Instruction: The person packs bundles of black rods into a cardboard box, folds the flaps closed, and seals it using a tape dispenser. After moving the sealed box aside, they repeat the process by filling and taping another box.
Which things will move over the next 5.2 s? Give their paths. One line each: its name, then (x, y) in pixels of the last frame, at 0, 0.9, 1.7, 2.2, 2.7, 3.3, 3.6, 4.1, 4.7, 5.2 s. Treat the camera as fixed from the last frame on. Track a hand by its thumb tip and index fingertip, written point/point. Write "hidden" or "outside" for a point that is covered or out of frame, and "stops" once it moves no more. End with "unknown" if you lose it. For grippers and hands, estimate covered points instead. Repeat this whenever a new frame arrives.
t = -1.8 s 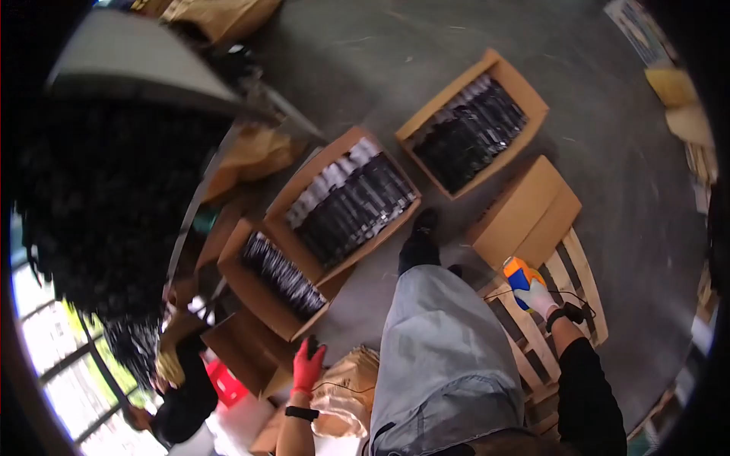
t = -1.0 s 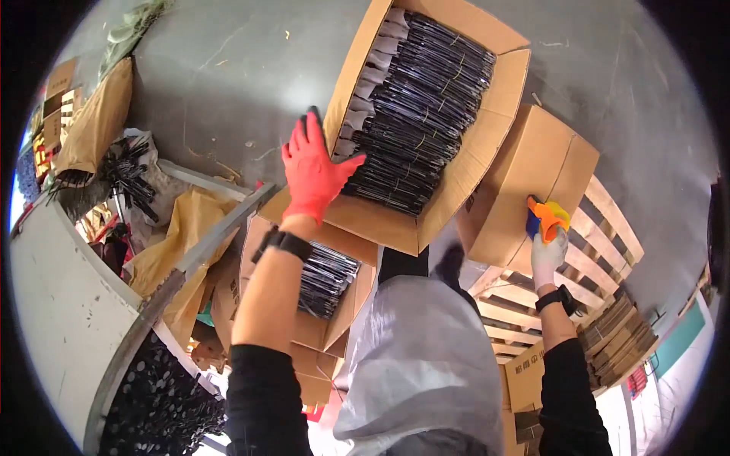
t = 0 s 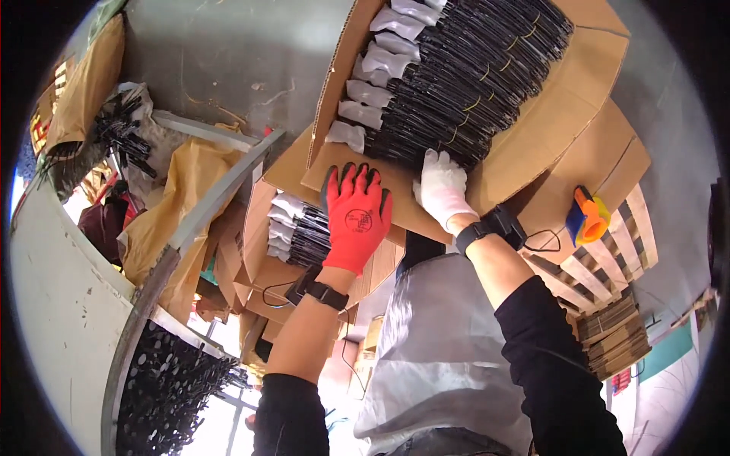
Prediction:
cardboard box of rods with handwritten number: (462, 91) (462, 91) (462, 91) (462, 91) (462, 91) (470, 64) (460, 59) (459, 73) (481, 43) (481, 0)
bundle of black rods with white wrap: (420, 148) (426, 176) (367, 200) (398, 147) (390, 143) hidden hidden hidden hidden hidden
left hand: (385, 193)/(374, 173) (391, 205)/(389, 204) (302, 166)/(298, 165) (313, 131)/(308, 124) (309, 116)/(303, 114) (441, 155)/(430, 113) (433, 147)/(419, 105) (417, 142)/(405, 140) (484, 100)/(499, 111) (495, 132)/(496, 132)
right hand: (423, 180)/(431, 161) (450, 225)/(448, 215) (353, 207)/(341, 214) (429, 171)/(425, 156) (402, 160)/(408, 149) (484, 146)/(492, 143) (569, 176)/(570, 171) (472, 177)/(449, 172) (556, 143)/(532, 138) (488, 51)/(494, 22)

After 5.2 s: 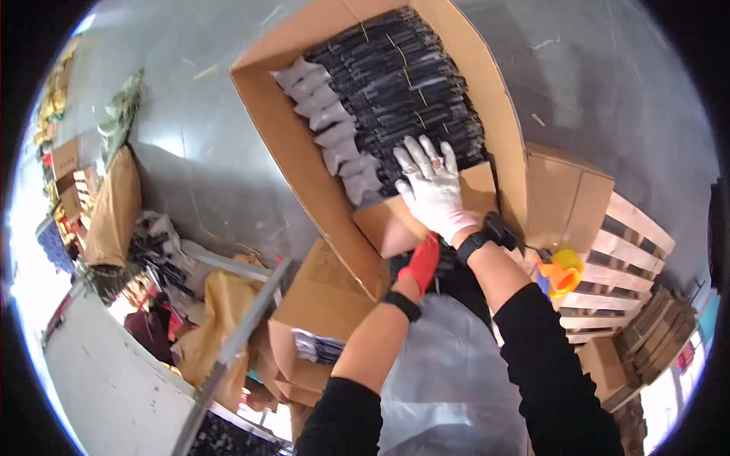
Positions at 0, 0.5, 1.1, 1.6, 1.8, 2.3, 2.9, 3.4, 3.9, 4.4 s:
cardboard box of rods with handwritten number: (388, 131) (385, 114) (390, 134) (391, 129) (398, 131) (399, 118) (403, 118) (397, 125) (387, 123) (388, 129)
left hand: (444, 237)/(449, 232) (325, 43)/(316, 30) (377, 136)/(353, 87) (317, 151)/(290, 148) (364, 141)/(324, 137) (418, 102)/(411, 65) (411, 98)/(409, 70) (420, 95)/(419, 64) (367, 82)/(335, 60) (419, 107)/(410, 71)
right hand: (405, 184)/(400, 153) (403, 185)/(400, 156) (381, 140)/(375, 113) (378, 133)/(371, 106) (395, 137)/(389, 111) (402, 168)/(403, 136) (391, 87)/(388, 74) (475, 140)/(484, 118) (438, 151)/(458, 108) (448, 181)/(490, 150)

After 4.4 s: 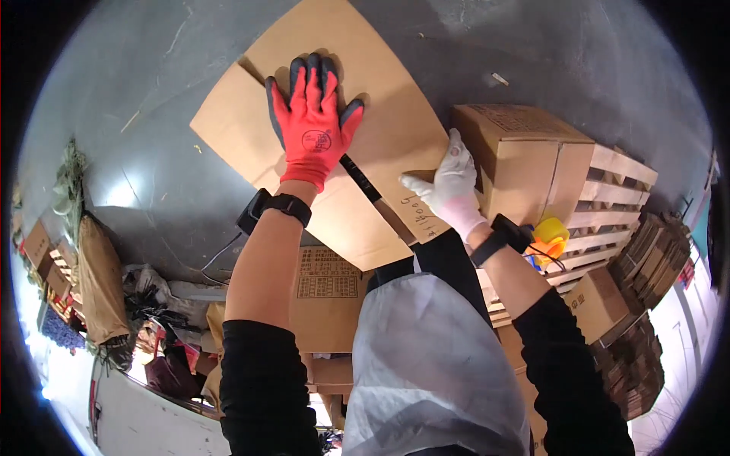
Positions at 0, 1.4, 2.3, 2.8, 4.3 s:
cardboard box of rods with handwritten number: (331, 142) (325, 142) (356, 140) (348, 138) (376, 149)
left hand: (361, 107)/(340, 69) (314, 167)/(348, 141) (335, 169)/(385, 125) (403, 163)/(435, 111) (308, 171)/(348, 141)
right hand: (410, 177)/(451, 131) (374, 210)/(426, 164) (375, 216)/(433, 174) (370, 217)/(424, 186) (469, 242)/(493, 240)

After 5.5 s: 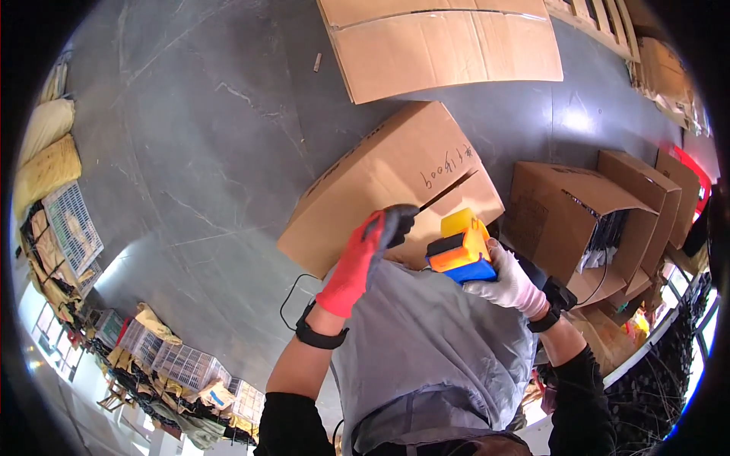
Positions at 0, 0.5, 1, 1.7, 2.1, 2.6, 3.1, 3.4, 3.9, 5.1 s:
orange and blue tape dispenser: (462, 247) (425, 265) (437, 286) (435, 275) (435, 277) (438, 277) (441, 271) (434, 270) (438, 260) (498, 247)
left hand: (401, 224)/(409, 216) (400, 245)/(407, 237) (304, 136)/(304, 139) (356, 127)/(345, 118) (361, 133)/(354, 127) (403, 209)/(372, 189) (446, 273)/(398, 241) (433, 281)/(390, 241) (437, 260)/(387, 241) (421, 244)/(385, 180)
right hand: (463, 290)/(469, 253) (436, 298)/(440, 270) (438, 306)/(443, 283) (435, 294)/(444, 282) (432, 295)/(444, 286) (433, 299)/(445, 287) (439, 293)/(444, 276) (436, 293)/(438, 270) (438, 278)/(441, 263) (495, 236)/(486, 240)

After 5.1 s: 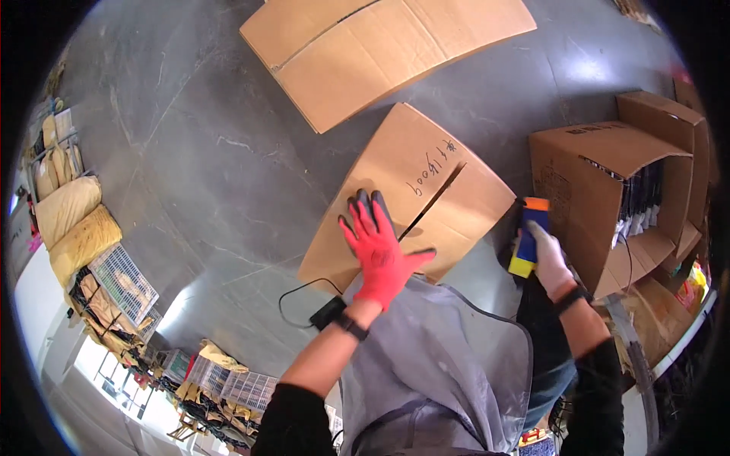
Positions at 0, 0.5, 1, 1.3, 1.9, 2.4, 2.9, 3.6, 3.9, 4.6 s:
orange and blue tape dispenser: (529, 236) (562, 197) (553, 290) (513, 325) (509, 369) (475, 317) (423, 308) (417, 338) (427, 320) (419, 319)
left hand: (437, 251)/(381, 195) (440, 238)/(376, 187) (446, 283)/(417, 253) (428, 333)/(428, 313) (464, 375)/(473, 361) (339, 332)/(346, 324) (350, 287)/(353, 277) (354, 280)/(354, 270) (358, 269)/(361, 261) (361, 260)/(347, 256)
right hand: (526, 223)/(519, 229) (582, 203)/(562, 198) (558, 301)/(552, 283) (516, 351)/(517, 315) (525, 402)/(531, 361) (477, 343)/(485, 301) (429, 338)/(430, 299) (424, 386)/(428, 320) (435, 372)/(435, 306) (424, 360)/(428, 308)

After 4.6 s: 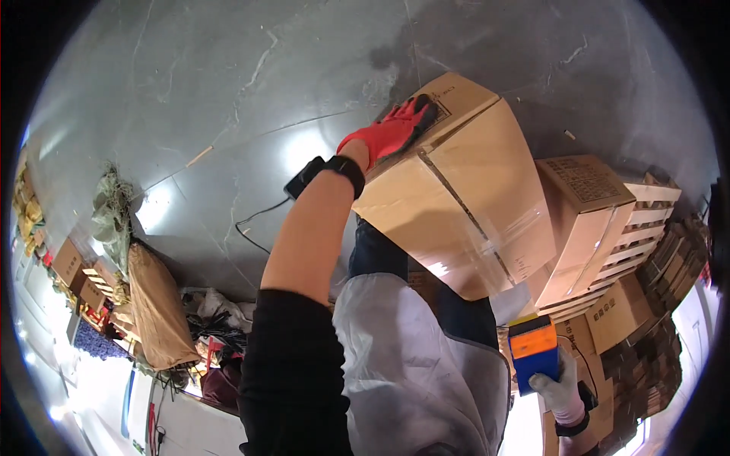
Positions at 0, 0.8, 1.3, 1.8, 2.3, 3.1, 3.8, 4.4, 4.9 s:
orange and blue tape dispenser: (534, 352) (532, 335) (501, 277) (522, 324) (513, 306) (498, 287) (525, 304) (579, 262) (576, 255)
cardboard box of rods with handwritten number: (456, 188) (458, 196) (464, 201) (483, 218) (480, 213) (485, 223) (448, 191) (527, 275) (505, 308)
left hand: (389, 103)/(402, 86) (431, 153)/(374, 119) (457, 123)/(415, 88) (441, 115)/(399, 83) (506, 263)/(504, 239) (509, 276)/(503, 249) (490, 267)/(506, 258) (491, 208)/(471, 186) (506, 277)/(502, 268)
right hand: (530, 379)/(532, 349) (532, 356)/(530, 334) (506, 290)/(507, 279) (524, 336)/(525, 327) (514, 316)/(517, 308) (489, 263)/(491, 262) (528, 304)/(526, 301) (563, 274)/(578, 268) (560, 264)/(573, 254)

